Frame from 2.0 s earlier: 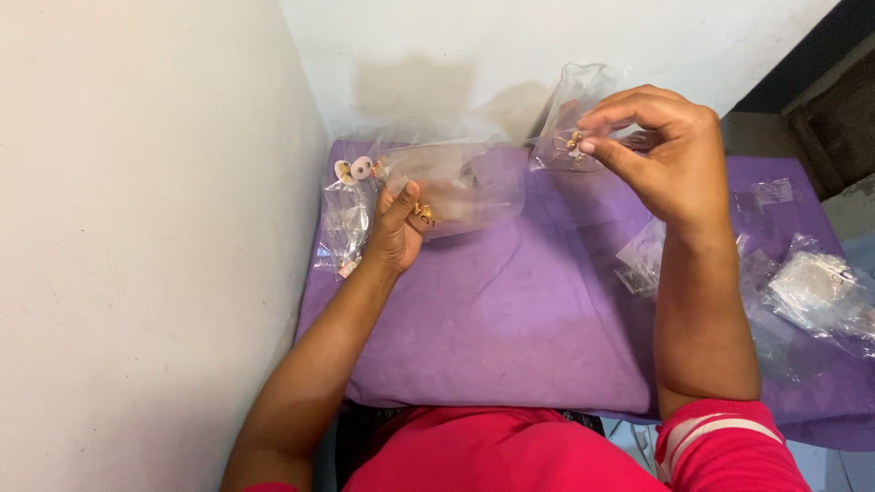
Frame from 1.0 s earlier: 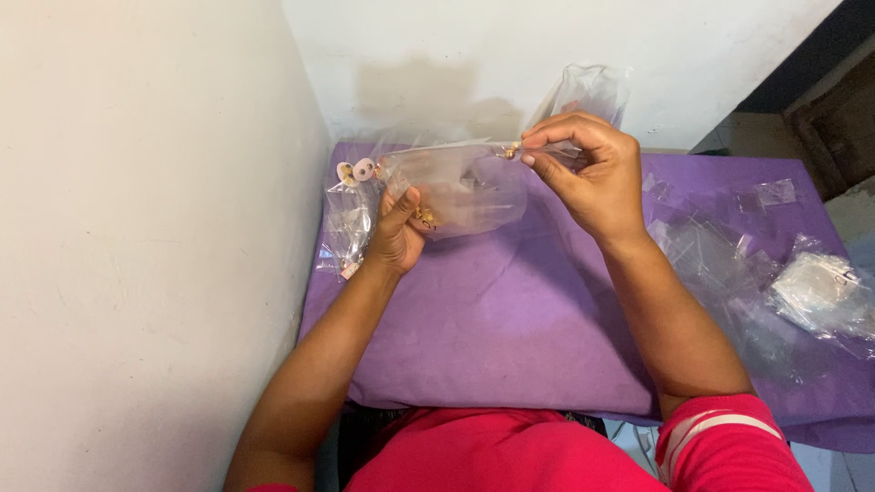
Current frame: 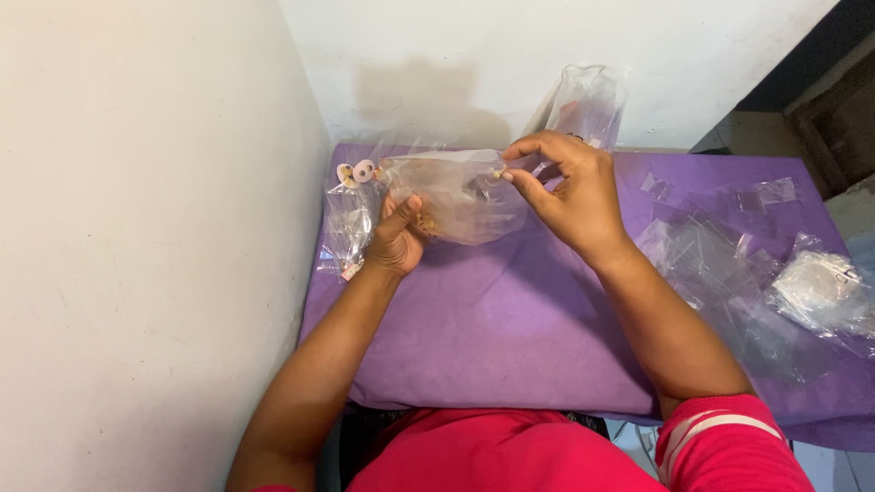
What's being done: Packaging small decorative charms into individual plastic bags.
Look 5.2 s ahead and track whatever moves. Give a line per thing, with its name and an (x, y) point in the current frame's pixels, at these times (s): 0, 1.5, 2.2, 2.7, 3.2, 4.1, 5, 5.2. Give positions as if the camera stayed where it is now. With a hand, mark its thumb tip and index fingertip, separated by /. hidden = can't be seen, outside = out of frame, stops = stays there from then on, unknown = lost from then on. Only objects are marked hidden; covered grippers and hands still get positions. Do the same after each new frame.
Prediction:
large clear plastic bag marked 10: (455, 195) (457, 198) (454, 206) (431, 184) (387, 178) (431, 189) (460, 199) (461, 199)
small clear packet with gold ring: (491, 179) (480, 186) (469, 197) (438, 184) hidden hidden hidden hidden
small clear packet with gold ring: hidden hidden hidden hidden hidden (471, 219) (569, 190) (582, 209)
left hand: (415, 192)/(416, 172) (415, 194)/(417, 169) (423, 199)/(431, 162) (383, 186)/(398, 166) (346, 170)/(384, 154) (372, 178)/(409, 161) (413, 186)/(402, 193) (419, 184)/(424, 179)
right hand: (503, 171)/(505, 159) (497, 174)/(501, 166) (481, 196)/(477, 189) (512, 157)/(500, 137) (431, 259)/(407, 255) (474, 233)/(478, 215) (568, 180)/(576, 149) (581, 202)/(569, 163)

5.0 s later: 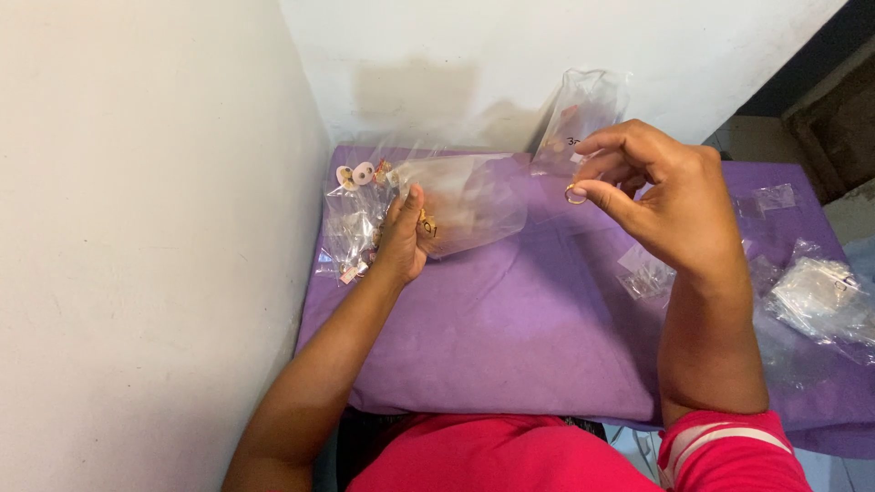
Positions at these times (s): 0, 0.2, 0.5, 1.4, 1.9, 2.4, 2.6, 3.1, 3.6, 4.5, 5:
small clear packet with gold ring: (571, 197) (584, 215) (592, 219) (611, 185) (542, 188) (542, 191) (545, 183) (541, 184) (539, 182) (511, 180) (543, 182)
left hand: (414, 189)/(402, 196) (419, 188)/(424, 182) (415, 187)/(415, 182) (443, 200)/(429, 181) (449, 205)/(436, 179) (448, 204)/(432, 180) (445, 204)/(433, 181) (430, 197)/(434, 181) (437, 198)/(437, 183) (441, 201)/(430, 185) (421, 190)/(421, 187)
right hand: (571, 186)/(579, 155) (584, 208)/(572, 169) (596, 212)/(580, 180) (619, 165)/(621, 137) (554, 172)/(551, 142) (553, 172)/(549, 146) (563, 164)/(561, 137) (558, 166)/(553, 141) (556, 163)/(556, 139) (528, 163)/(534, 146) (563, 160)/(565, 143)

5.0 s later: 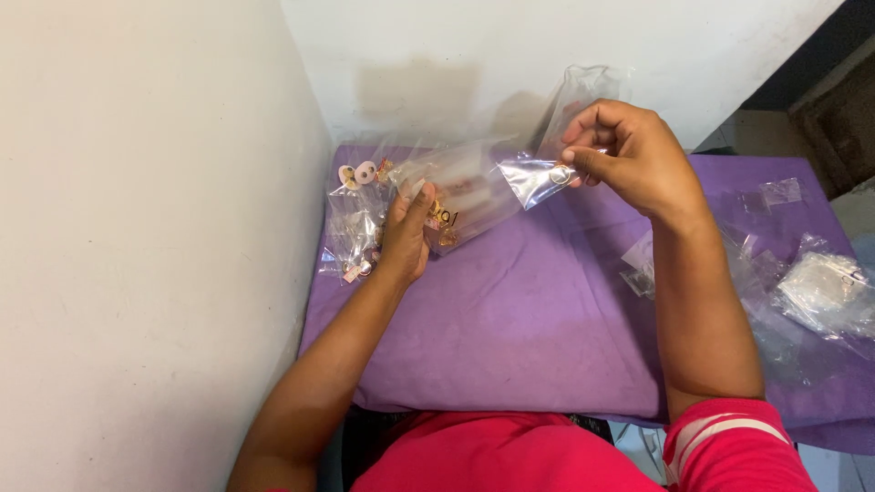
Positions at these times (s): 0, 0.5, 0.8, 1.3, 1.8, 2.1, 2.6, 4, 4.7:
large clear plastic bag marked 10: (458, 191) (458, 189) (458, 186) (459, 184) (459, 185) (460, 186) (463, 192) (478, 202) (478, 203)
small clear packet with gold ring: (543, 178) (542, 173) (546, 171) (552, 168) (552, 169) (553, 168) (543, 180) (581, 189) (566, 180)
left hand: (421, 188)/(421, 185) (414, 187)/(426, 181) (421, 178)/(438, 176) (442, 201)/(442, 176) (450, 204)/(444, 174) (454, 205)/(441, 183) (460, 211)/(441, 186) stops
right hand: (563, 155)/(565, 138) (559, 151)/(563, 136) (566, 148)/(570, 133) (573, 143)/(580, 137) (571, 146)/(580, 138) (574, 144)/(582, 138) (563, 158)/(562, 141) (601, 168)/(595, 154) (576, 155)/(579, 149)

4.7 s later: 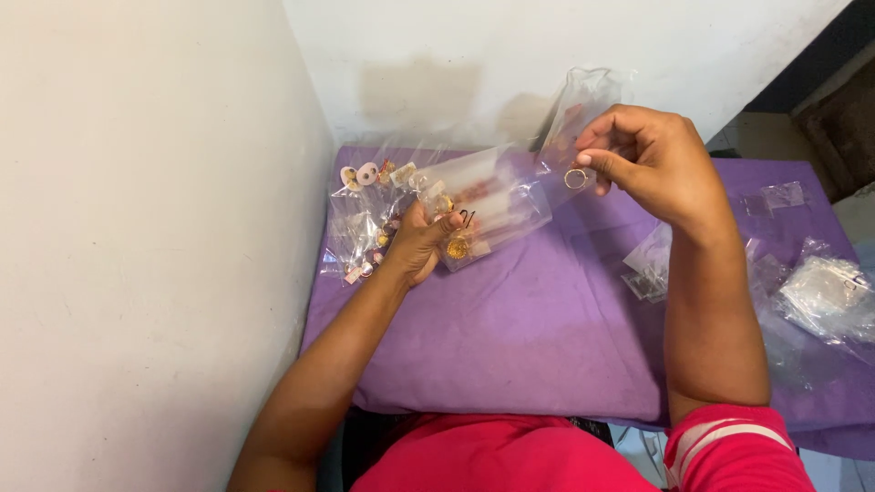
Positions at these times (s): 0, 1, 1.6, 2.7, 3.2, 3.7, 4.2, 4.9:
small clear packet with gold ring: (567, 182) (537, 192) (523, 186) (550, 205) (554, 206) (555, 203) (541, 184) (528, 181)
left hand: (461, 215)/(446, 190) (460, 224)/(455, 201) (442, 201)/(456, 190) (455, 202)/(450, 188) (457, 210)/(445, 186) (451, 206)/(447, 190) (435, 196)/(445, 195) (429, 190)/(457, 193)
right hand: (578, 157)/(581, 151) (559, 165)/(558, 151) (549, 175)/(546, 153) (566, 185)/(565, 168) (570, 182)/(569, 172) (574, 182)/(569, 170) (572, 165)/(570, 160) (564, 161)/(560, 148)

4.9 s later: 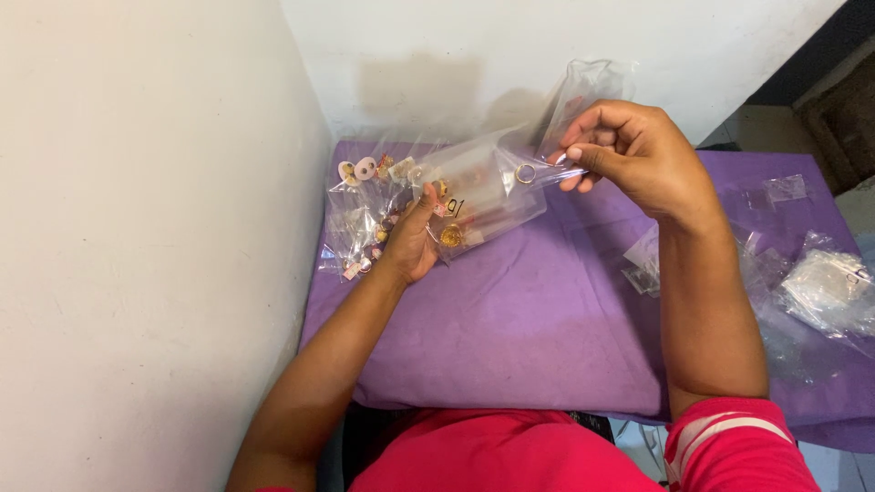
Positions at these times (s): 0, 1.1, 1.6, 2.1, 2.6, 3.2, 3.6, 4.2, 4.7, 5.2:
large clear plastic bag marked 10: (477, 189) (465, 184) (464, 176) (459, 166) (461, 165) (458, 169) (462, 182) (460, 184) (461, 188) (460, 191)
small clear packet with gold ring: (529, 174) (518, 179) (514, 147) (511, 142) (509, 149) (504, 166) (500, 181) (494, 187) (513, 190) (489, 201)
left hand: (429, 184)/(457, 186) (419, 183)/(443, 175) (416, 183)/(442, 174) (409, 182)/(435, 167) (410, 183)/(426, 176) (424, 185)/(428, 168) (430, 191)/(433, 175) (470, 183)/(444, 158) (460, 197)/(430, 169) (465, 203)/(435, 168)
right hand: (566, 153)/(562, 140) (549, 172)/(548, 155) (550, 143)/(558, 132) (548, 139)/(559, 131) (547, 145)/(552, 134) (536, 169)/(538, 156) (531, 180)/(531, 166) (524, 184)/(514, 159) (546, 185)/(532, 166) (516, 199)/(509, 183)

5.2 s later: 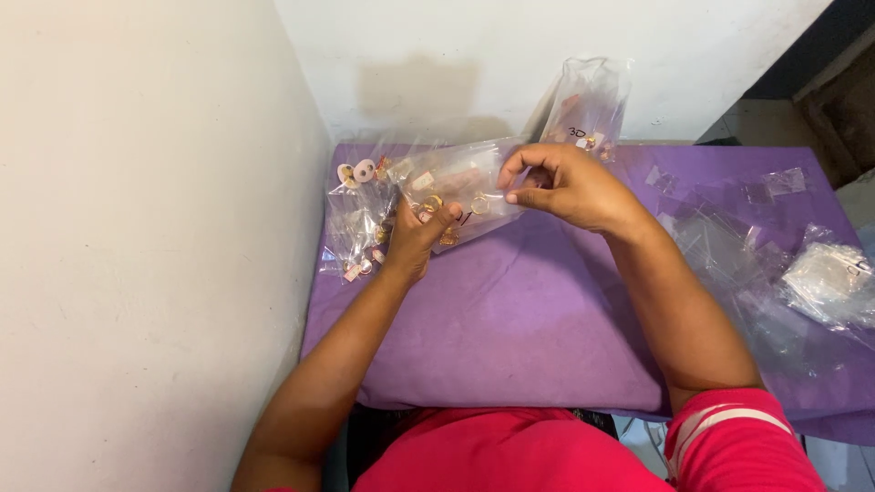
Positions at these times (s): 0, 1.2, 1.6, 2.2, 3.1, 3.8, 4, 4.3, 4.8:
large clear plastic bag marked 10: (457, 191) (459, 189) (464, 189) (455, 172) (567, 152) (541, 152) (558, 136) stops
left hand: (461, 203)/(432, 169) (462, 204)/(431, 174) (446, 205)/(434, 178) (427, 194)/(429, 177) (451, 201)/(442, 164) (498, 257)/(509, 242) (499, 263)/(503, 252) (503, 269)/(491, 268) (496, 264)/(485, 266)
right hand: (512, 198)/(504, 182) (501, 183)/(501, 169) (500, 182)/(501, 171) (513, 151)/(505, 127) (573, 167)/(565, 105) (556, 164)/(539, 108) (512, 169)/(492, 141) (438, 199)/(426, 159) (430, 221)/(421, 184)

